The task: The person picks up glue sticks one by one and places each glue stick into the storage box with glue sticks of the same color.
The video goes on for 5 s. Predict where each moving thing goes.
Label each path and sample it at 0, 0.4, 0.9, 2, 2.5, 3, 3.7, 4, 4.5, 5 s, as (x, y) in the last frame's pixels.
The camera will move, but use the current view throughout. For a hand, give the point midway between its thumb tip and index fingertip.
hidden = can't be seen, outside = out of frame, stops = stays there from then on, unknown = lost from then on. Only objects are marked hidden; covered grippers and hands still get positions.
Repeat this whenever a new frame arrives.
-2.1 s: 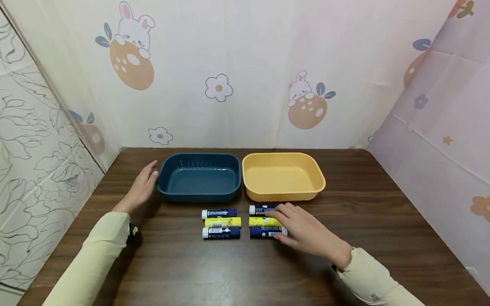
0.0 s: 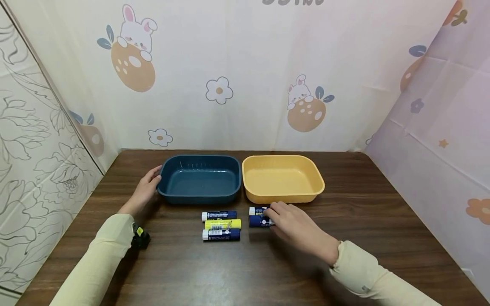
blue glue stick: (266, 221) (259, 203) (246, 178) (221, 165) (216, 165) (216, 171) (218, 176) stops
right hand: (275, 222) (269, 206) (255, 181) (229, 166) (224, 165) (223, 170) (224, 173) (223, 168) (232, 178) (255, 204)

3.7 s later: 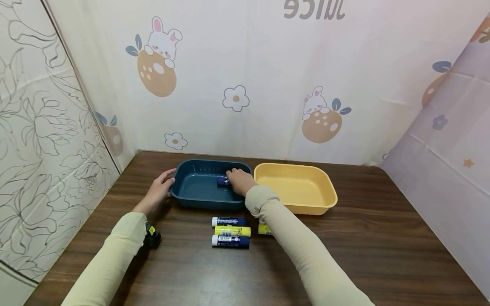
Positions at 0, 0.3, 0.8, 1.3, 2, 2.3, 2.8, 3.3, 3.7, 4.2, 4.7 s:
yellow glue stick: (267, 229) (267, 229) (267, 229) (267, 229) (275, 231) (274, 230) (275, 230) (281, 220) (289, 201) (296, 180) (301, 179)
right hand: (236, 180) (235, 175) (245, 185) (266, 213) (281, 234) (281, 231) (282, 230) (291, 221) (298, 202) (305, 182) (309, 180)

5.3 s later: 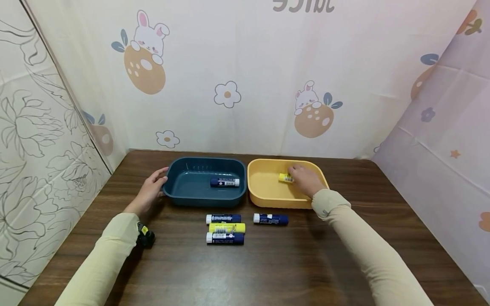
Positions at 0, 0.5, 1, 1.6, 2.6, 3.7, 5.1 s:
blue glue stick: (271, 219) (271, 219) (271, 219) (271, 219) (270, 222) (261, 216) (228, 180)
right hand: (300, 178) (300, 179) (301, 179) (289, 198) (276, 221) (269, 215) (236, 180)

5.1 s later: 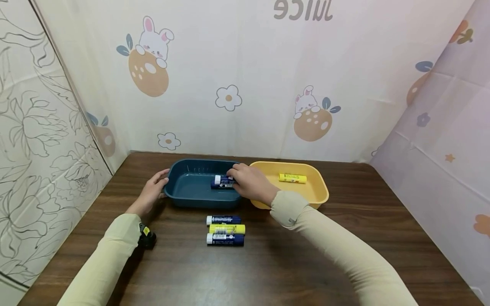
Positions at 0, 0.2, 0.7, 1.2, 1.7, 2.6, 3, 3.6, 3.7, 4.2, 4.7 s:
blue glue stick: (230, 180) (226, 180) (222, 185) stops
right hand: (237, 182) (232, 181) (227, 185) (229, 188) (229, 188) (240, 180) (248, 195) (246, 227) (244, 230) (233, 242) (230, 242)

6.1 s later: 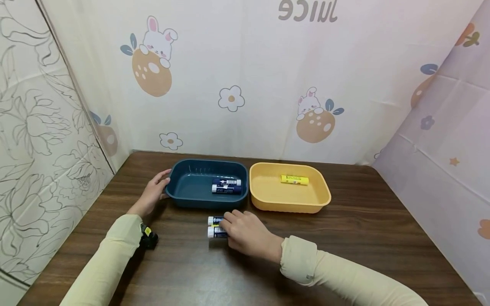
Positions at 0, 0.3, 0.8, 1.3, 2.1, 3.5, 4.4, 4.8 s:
blue glue stick: (224, 232) (227, 213) (223, 189) (223, 189) (224, 194) stops
right hand: (231, 232) (232, 214) (228, 190) (228, 188) (229, 195) (228, 192) (231, 230) (231, 230)

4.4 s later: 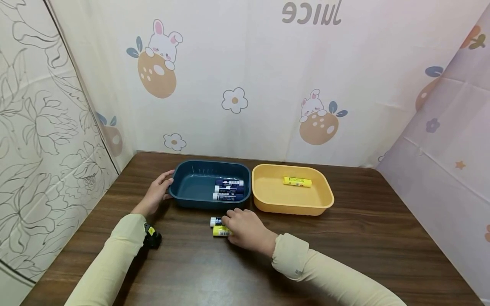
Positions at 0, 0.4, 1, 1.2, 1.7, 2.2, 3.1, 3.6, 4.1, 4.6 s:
yellow glue stick: (227, 231) (228, 231) (228, 235) (228, 237) (238, 226) (251, 209) (276, 181) (274, 183) stops
right hand: (233, 232) (233, 231) (233, 234) (233, 235) (242, 227) (255, 212) (283, 184) (280, 186) stops

